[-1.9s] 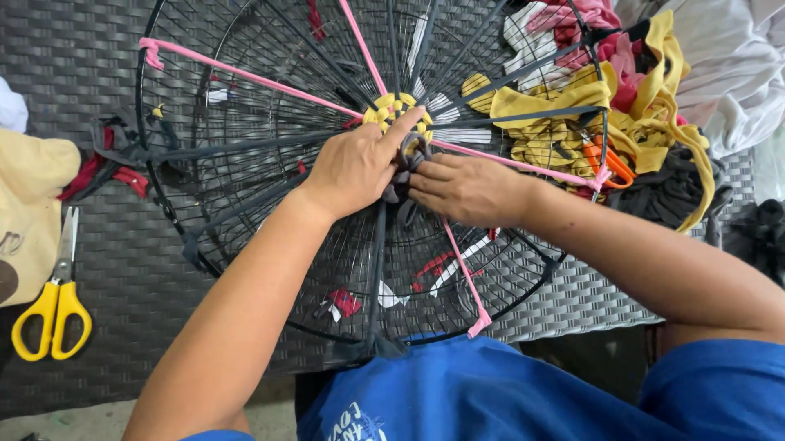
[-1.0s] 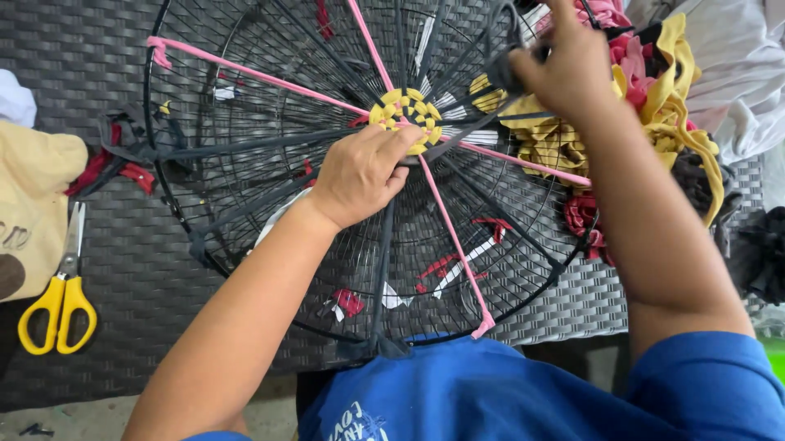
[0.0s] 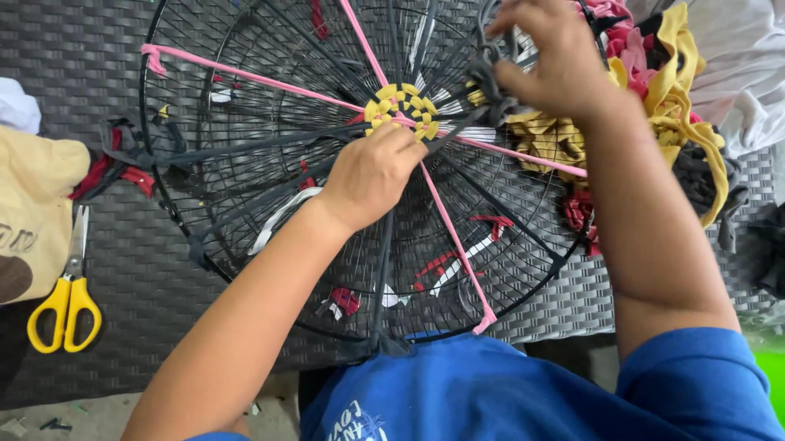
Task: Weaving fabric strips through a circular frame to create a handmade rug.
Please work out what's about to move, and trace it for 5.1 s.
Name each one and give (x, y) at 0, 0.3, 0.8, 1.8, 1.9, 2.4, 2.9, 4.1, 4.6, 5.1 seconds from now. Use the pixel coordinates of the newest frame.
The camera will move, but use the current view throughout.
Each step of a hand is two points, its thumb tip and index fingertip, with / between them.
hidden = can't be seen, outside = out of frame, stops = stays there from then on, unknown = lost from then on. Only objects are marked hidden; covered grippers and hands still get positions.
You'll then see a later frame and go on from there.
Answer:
dark gray fabric strip bundle: (491, 74) (482, 91) (509, 94) (465, 147) (468, 145) (452, 79) (432, 3) (476, 74) (463, 64) outside
left hand: (411, 154)/(421, 147) (424, 151)/(417, 142) (425, 141)/(424, 142) (433, 140)/(429, 134) (434, 138)/(430, 136) (426, 137)/(432, 98) (442, 75)/(435, 88) (442, 82)/(461, 46) (477, 84)/(470, 45) outside
right hand: (503, 71)/(492, 42) (489, 133)/(464, 81) (500, 101)/(515, 75) (488, 129)/(485, 116) (493, 144)/(479, 125) unknown

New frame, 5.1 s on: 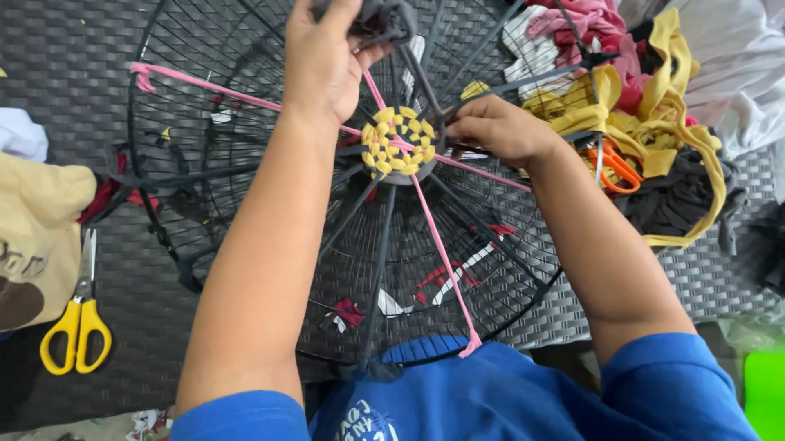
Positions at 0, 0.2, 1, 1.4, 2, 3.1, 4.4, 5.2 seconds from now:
dark gray fabric strip bundle: (383, 22) (372, 31) (430, 137) (417, 114) (412, 127) (427, 108) (423, 45) (399, 61)
left hand: outside outside (450, 80)/(442, 91) (406, 90)/(415, 78) (409, 108)/(403, 96) (423, 77)/(421, 90) (393, 20)/(383, 12) (405, 72)/outside
right hand: (453, 130)/(444, 140) (447, 138)/(439, 142) (451, 124)/(442, 126) (435, 135)/(433, 136) (435, 132)/(439, 137) (436, 127)/(434, 108) (431, 49)/(424, 19) (406, 68)/(394, 50)

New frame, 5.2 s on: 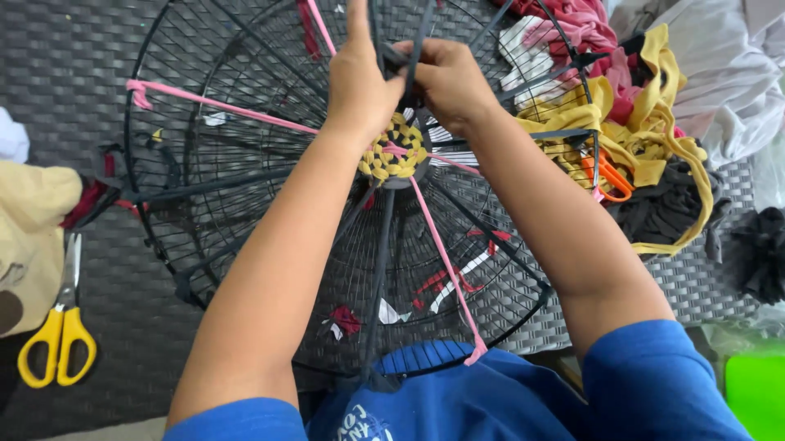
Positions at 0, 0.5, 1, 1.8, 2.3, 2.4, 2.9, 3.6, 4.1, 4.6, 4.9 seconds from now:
dark gray fabric strip bundle: (395, 64) (412, 69) (341, 40) (349, 133) (350, 120) (346, 118) (365, 86) (355, 47) (351, 92) (329, 104) (289, 117)
left hand: (401, 75)/outside (401, 88)/(414, 40) (328, 41)/(330, 13) (327, 104)/(343, 107) (313, 75)/(330, 78) (316, 63)/(325, 77) (353, 58)/outside (341, 76)/(352, 60) (341, 64)/(351, 41) (302, 90)/(314, 80) (286, 116)/(265, 45)
right hand: (402, 71)/(391, 52) (441, 51)/(444, 6) (420, 102)/(407, 99) (414, 111)/(408, 99) (407, 102)/(412, 88) (411, 98)/(414, 82) (360, 116)/(352, 20) (367, 48)/(363, 24) (354, 93)/(336, 74) (382, 87)/(375, 75) (389, 111)/(381, 108)

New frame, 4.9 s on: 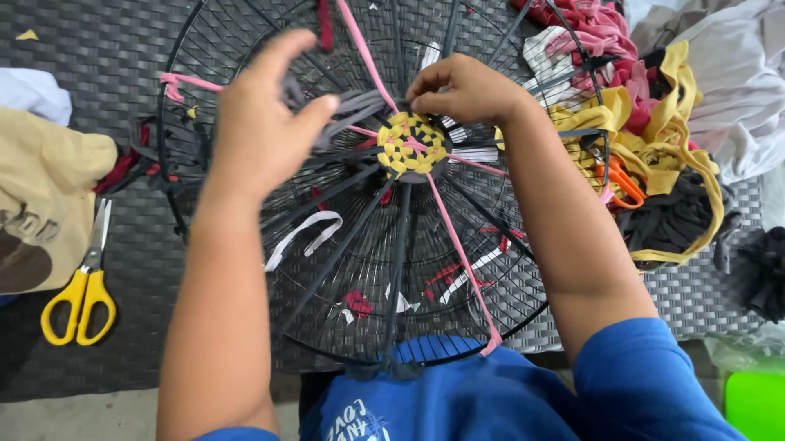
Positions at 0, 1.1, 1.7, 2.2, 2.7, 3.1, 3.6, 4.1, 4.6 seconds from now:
dark gray fabric strip bundle: (325, 108) (350, 163) (286, 161) (348, 157) (345, 161) (284, 163) (347, 169) (283, 172) (281, 171)
left hand: (322, 106)/(308, 34) (373, 94)/(372, 99) (377, 134)/(375, 139) (368, 130)/(365, 130) (362, 114)/(370, 106) (383, 121)/(383, 126) (383, 125)/(386, 118) (380, 96)/(381, 93) (372, 112)/(373, 116)
right hand: (421, 108)/(413, 104) (419, 105)/(410, 97) (414, 96)/(411, 85) (418, 103)/(409, 90) (447, 45)/(444, 37) (441, 111)/(443, 105) (431, 124)/(425, 125) (430, 112)/(432, 105) (433, 112)/(430, 99)

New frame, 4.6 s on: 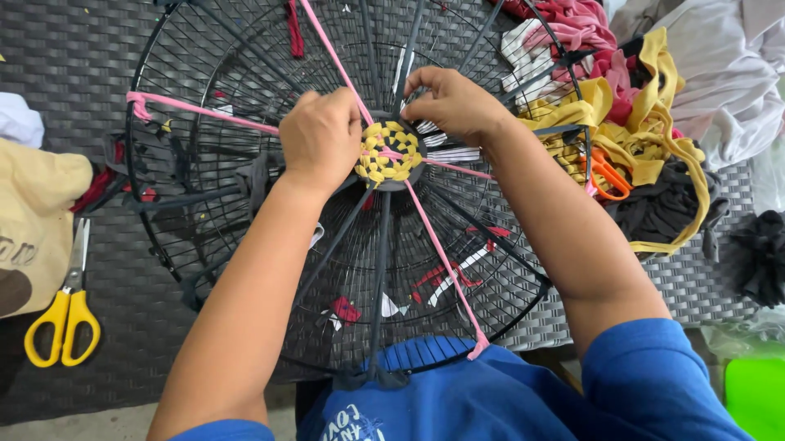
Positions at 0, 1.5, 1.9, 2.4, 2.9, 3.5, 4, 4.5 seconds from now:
dark gray fabric strip bundle: (258, 181) (331, 166) (328, 170) (315, 160) (329, 162) (413, 96) (369, 120) (440, 58)
left hand: (346, 117)/(347, 121) (351, 132)/(338, 95) (348, 146)/(346, 132) (344, 138)/(345, 135) (348, 146)/(345, 141) (357, 133)/(359, 136) (342, 134)/(349, 138) (343, 152)/(348, 159)
right hand: (409, 114)/(405, 101) (394, 119)/(383, 84) (395, 117)/(385, 82) (299, 224)/(283, 212) (283, 206)/(264, 192) (437, 71)/(434, 58) (350, 177)/(336, 161) (459, 54)/(462, 44)

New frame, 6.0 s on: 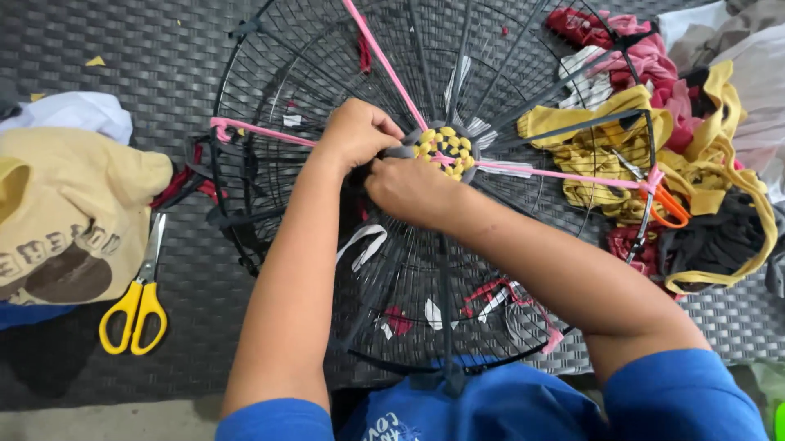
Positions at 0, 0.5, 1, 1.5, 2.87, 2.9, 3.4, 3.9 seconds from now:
dark gray fabric strip bundle: (390, 157) (409, 131) (467, 137) (407, 156) (533, 118) (532, 118) (531, 117) (537, 122)
left hand: (400, 145)/(402, 137) (400, 142)/(397, 134) (380, 141)/(398, 137) (387, 144)/(392, 140) (408, 148)/(399, 142) stops
right hand: (381, 182)/(381, 188) (390, 173)/(379, 164) (570, 70)/(569, 53) (417, 178)/(410, 167) (457, 217)/(458, 213) (457, 219)/(456, 215) (448, 218)/(446, 211) (426, 200)/(436, 169)

